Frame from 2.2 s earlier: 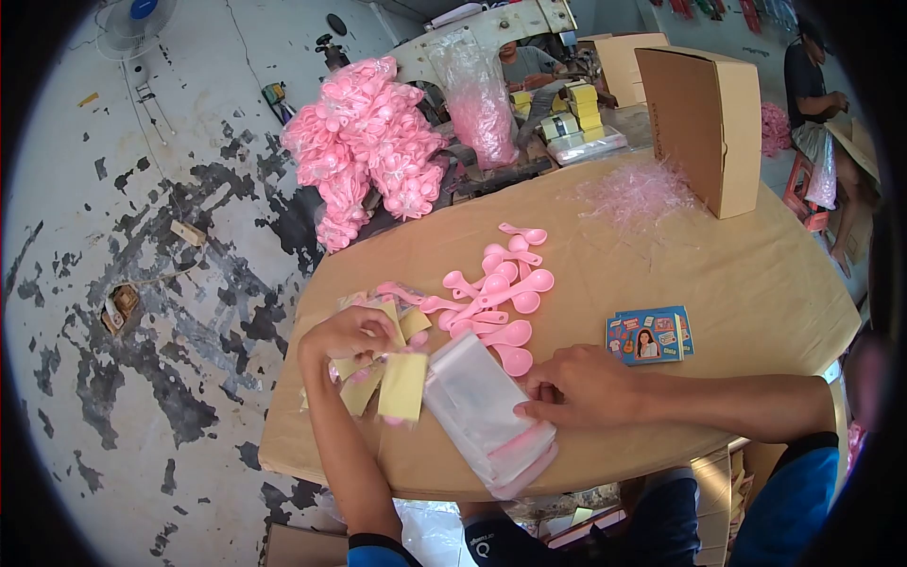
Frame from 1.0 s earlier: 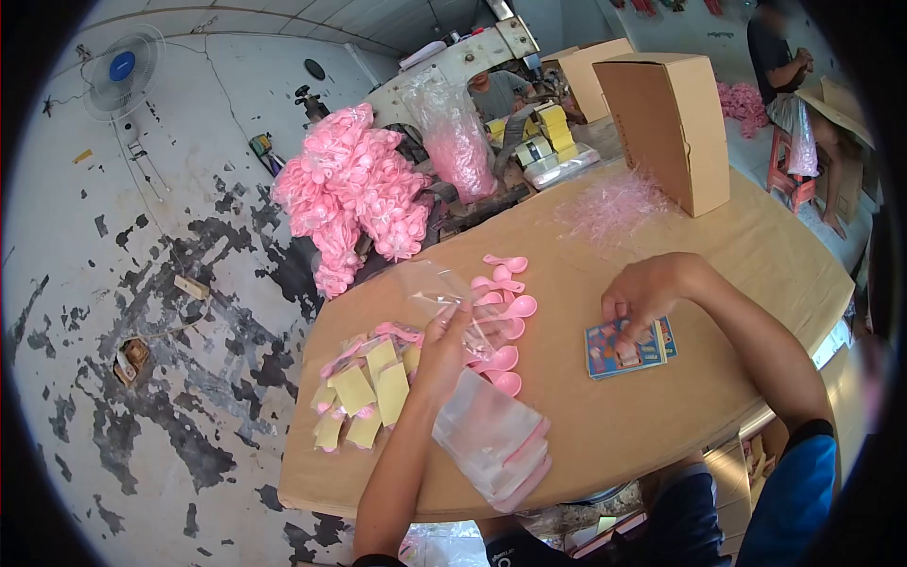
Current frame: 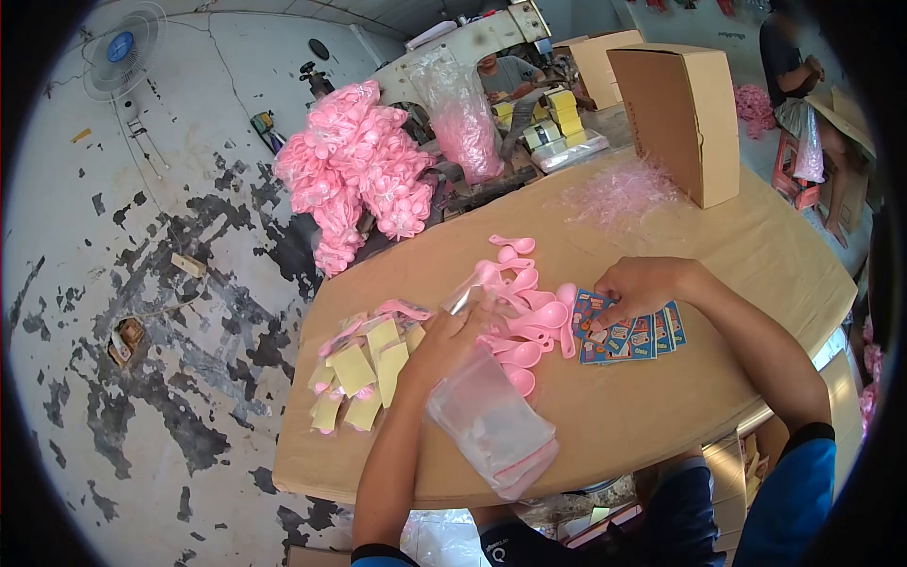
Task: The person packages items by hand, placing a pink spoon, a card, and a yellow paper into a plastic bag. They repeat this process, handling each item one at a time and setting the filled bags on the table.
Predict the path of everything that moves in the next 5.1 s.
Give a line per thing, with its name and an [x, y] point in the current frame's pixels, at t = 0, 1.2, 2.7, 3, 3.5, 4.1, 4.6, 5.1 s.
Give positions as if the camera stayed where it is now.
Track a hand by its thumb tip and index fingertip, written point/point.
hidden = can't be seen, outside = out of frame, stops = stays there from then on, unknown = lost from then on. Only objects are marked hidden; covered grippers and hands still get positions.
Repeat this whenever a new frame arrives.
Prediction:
clear plastic bag: [472, 305] [473, 288] [503, 312] [493, 312] [492, 306] [474, 320] [489, 319] [457, 298]
blue picture card with yellow back: [604, 319] [555, 261] [513, 304] [529, 305] [501, 303] [479, 311] [482, 317] [454, 299]
pink plastic spoon: [567, 315] [567, 315] hidden hidden hidden hidden [562, 297] [551, 270]
left hand: [489, 301]/[495, 289] [500, 292]/[493, 281] [538, 309]/[521, 268] [490, 292]/[518, 260] [482, 296]/[498, 255] [526, 325]/[499, 286] [538, 329]/[523, 287] [500, 300]/[475, 264]
right hand: [597, 333]/[614, 315] [569, 269]/[570, 262] [542, 315]/[524, 314] [539, 319]/[533, 326] [537, 320]/[539, 332] [549, 297]/[566, 321] [570, 331]/[583, 326] [584, 255]/[580, 261]

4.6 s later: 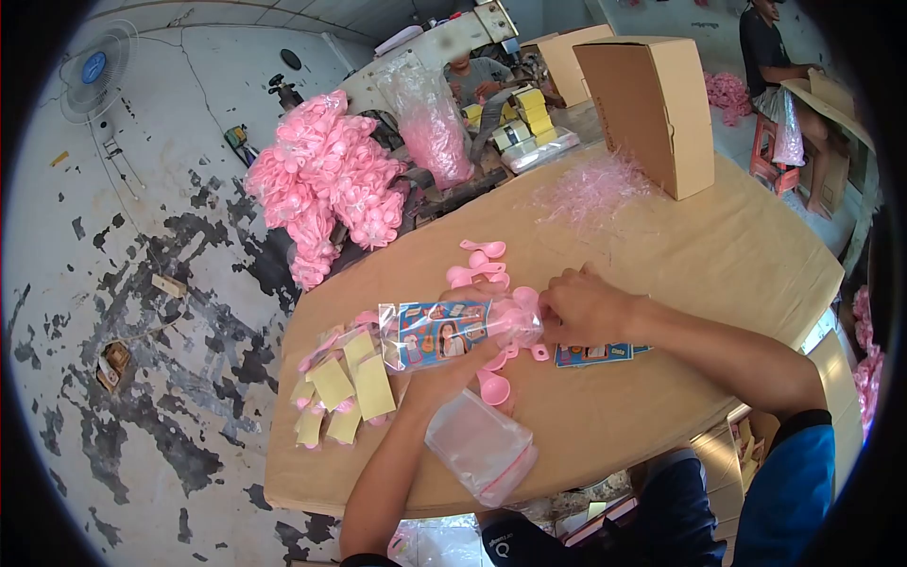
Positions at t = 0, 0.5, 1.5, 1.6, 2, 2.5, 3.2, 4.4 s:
clear plastic bag: [453, 330] [421, 311] [486, 249] [484, 246] [543, 297] [506, 304] [539, 366] [553, 377]
blue picture card with yellow back: [437, 333] [407, 316] [472, 251] [471, 245] [548, 311] [499, 322] [545, 384] [556, 395]
pink plastic spoon: [533, 301] [518, 275] [515, 242] [514, 240] [539, 314] [516, 296] [547, 343] [564, 349]
left hand: [506, 337]/[487, 296] [465, 310]/[440, 275] [460, 299]/[469, 274] [445, 299]/[451, 272] [487, 315]/[467, 273] [516, 336]/[504, 294] [510, 323]/[523, 305] [516, 339]/[525, 308]
right hand: [542, 335]/[556, 329] [552, 258]/[548, 264] [545, 228]/[544, 233] [547, 224]/[544, 227] [536, 248]/[553, 245] [538, 220]/[546, 209] [528, 299]/[521, 281] [537, 301]/[544, 292]

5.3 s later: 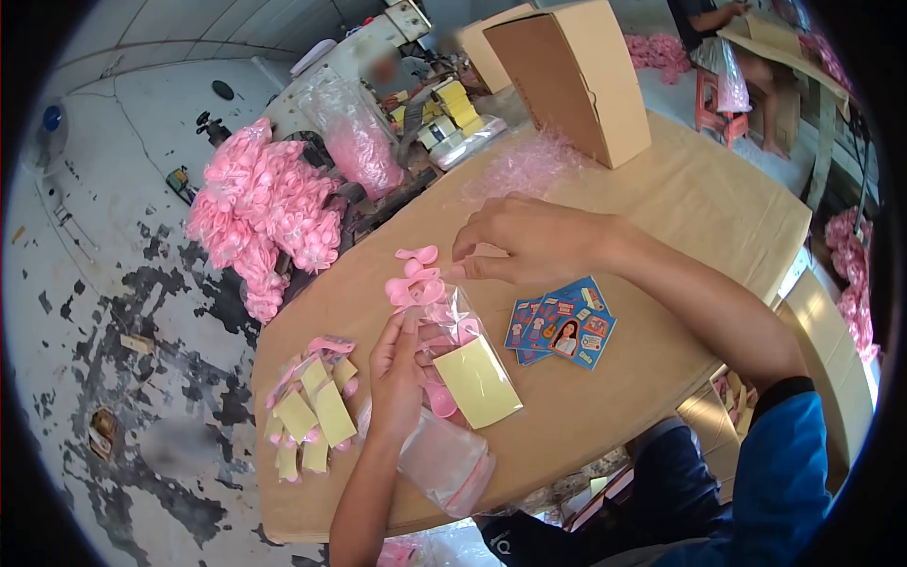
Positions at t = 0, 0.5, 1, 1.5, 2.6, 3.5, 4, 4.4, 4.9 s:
clear plastic bag: [468, 361] [471, 367] [456, 357] [450, 359] [469, 362] [477, 373] [483, 376] stops
blue picture card with yellow back: [478, 381] [480, 387] [460, 368] [457, 369] [471, 371] [478, 381] [484, 384] stops
pink plastic spoon: [469, 335] [474, 340] [444, 326] [429, 322] [443, 331] [452, 337] [458, 339] hidden hidden
left hand: [408, 322]/[430, 311] [410, 321]/[431, 316] [395, 317]/[413, 304] [389, 320]/[415, 314] [426, 329]/[428, 301] [436, 348]/[446, 339] [427, 356]/[441, 355] [426, 360]/[438, 361] [446, 358]/[428, 370]
right hand: [469, 262]/[465, 246] [506, 241]/[517, 235] [462, 340]/[466, 331] [447, 333]/[421, 306] [450, 316]/[431, 310] [488, 313]/[459, 329] [493, 315]/[466, 335] stops

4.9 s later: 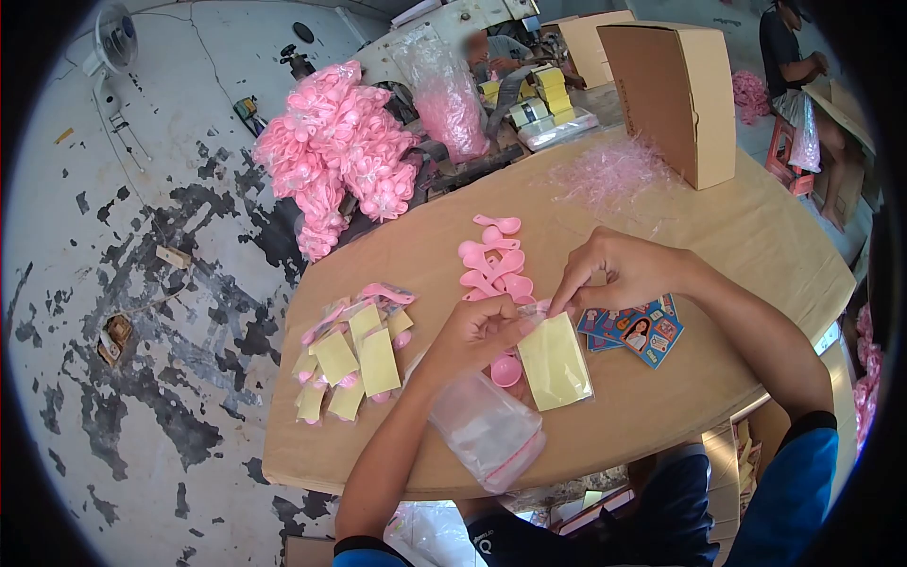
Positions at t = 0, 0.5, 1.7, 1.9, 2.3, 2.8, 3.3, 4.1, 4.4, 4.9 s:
clear plastic bag: [551, 356] [545, 343] [371, 336] stops
blue picture card with yellow back: [554, 361] [548, 348] [372, 341] stops
clear plastic bag: hidden [485, 422] [488, 419] [495, 416] [500, 329] [492, 287] [478, 283] [464, 275] [469, 281] [437, 279]
blue picture card with yellow back: [646, 333] [646, 333] [646, 333] [646, 333] [646, 333] [646, 333] [620, 321] [532, 289] [531, 293] [527, 277]
left hand: [526, 326]/[504, 335] [529, 340]/[500, 322] [466, 423]/[476, 420] [464, 426]/[478, 429] [494, 397]/[521, 392] [484, 275]/[505, 258] [501, 286]/[499, 267] [482, 272]/[480, 258] [492, 278]/[488, 258] [458, 264]/[461, 261]
right hand: [582, 298]/[555, 309] [585, 291]/[555, 301] [526, 397]/[520, 385] [526, 381]/[510, 371] [539, 310]/[526, 289] [572, 269]/[574, 241] [612, 307]/[625, 283] [549, 286]/[531, 270] [546, 289]/[539, 285] [547, 275]/[539, 265]

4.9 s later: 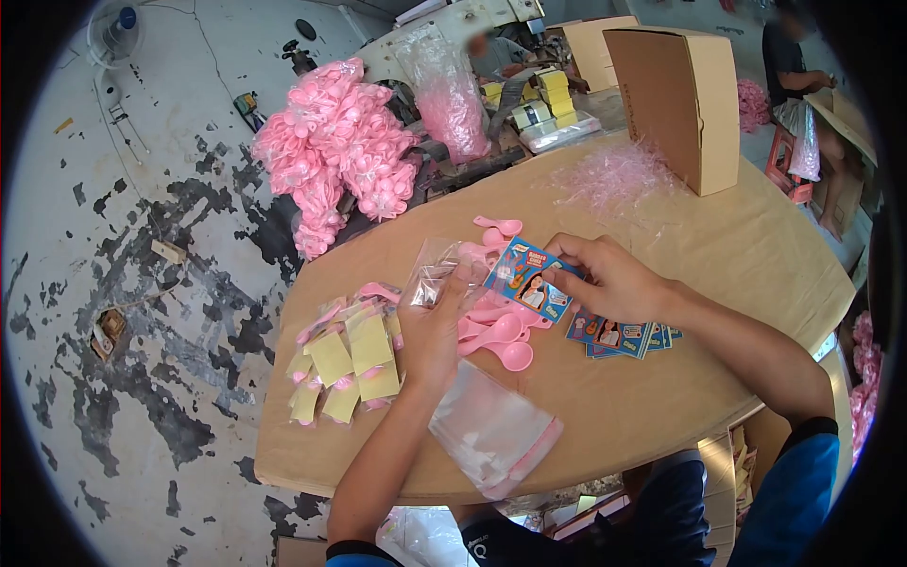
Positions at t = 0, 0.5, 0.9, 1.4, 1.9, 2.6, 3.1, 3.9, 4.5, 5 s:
clear plastic bag: [439, 279] [476, 285] [470, 280] [470, 277] [481, 288] [498, 300] [510, 314] [491, 319] [478, 310] [477, 309]
blue picture card with yellow back: [533, 279] [534, 308] [531, 308] [532, 308] [520, 296] [508, 302] [501, 313] [476, 320] [459, 308] [459, 310]
left hand: [461, 265]/[464, 261] [493, 276]/[496, 268] [485, 274]/[489, 258] [489, 277]/[496, 266] [494, 279]/[502, 272] [484, 282]/[498, 265] [509, 299]/[518, 272] [525, 340]/[513, 296] [504, 311]/[497, 287] [499, 307]/[495, 284]
right hand: [552, 278]/[544, 267] [553, 304]/[537, 288] [555, 307]/[547, 296] [553, 307]/[535, 292] [540, 305]/[532, 301] [534, 308]/[526, 305] [531, 321]/[519, 315] [539, 331]/[547, 345] [562, 338]/[547, 317] [545, 297]/[552, 280]

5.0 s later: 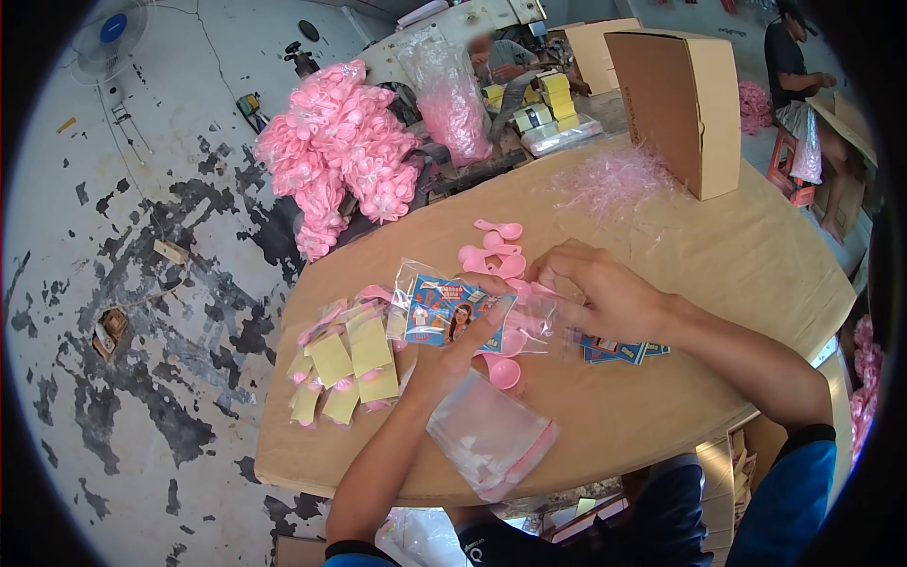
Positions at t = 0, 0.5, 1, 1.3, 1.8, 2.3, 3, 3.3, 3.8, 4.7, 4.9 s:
clear plastic bag: [475, 313] [443, 289] [435, 288] [452, 286] [474, 285] [596, 247] [527, 286] [583, 360] [574, 359] [562, 361] [564, 356]
blue picture card with yellow back: [456, 315] [419, 295] [413, 294] [431, 295] [459, 291] [600, 269] [528, 307] [576, 394] [572, 380] [561, 381] [560, 379]
pink plastic spoon: [533, 291] [548, 274] [548, 257] [534, 264] [534, 265] [590, 264] [544, 260] [606, 350] [592, 328] stops
left hand: [496, 311]/[493, 289] [438, 275]/[432, 255] [427, 272]/[424, 250] [457, 276]/[449, 253] [481, 284]/[472, 256] [494, 290]/[476, 256] [550, 337]/[548, 284] [565, 367]/[584, 353] [553, 335]/[561, 309] [546, 332]/[544, 282] [546, 330]/[544, 278]
right hand: [543, 302]/[550, 284] [545, 288]/[536, 259] [550, 260]/[539, 244] [546, 273]/[531, 253] [556, 265]/[543, 246] [596, 190]/[597, 192] [577, 203]/[574, 159] [569, 229]/[555, 184] [552, 291]/[540, 273] [570, 283]/[566, 273] [576, 256]/[582, 242]

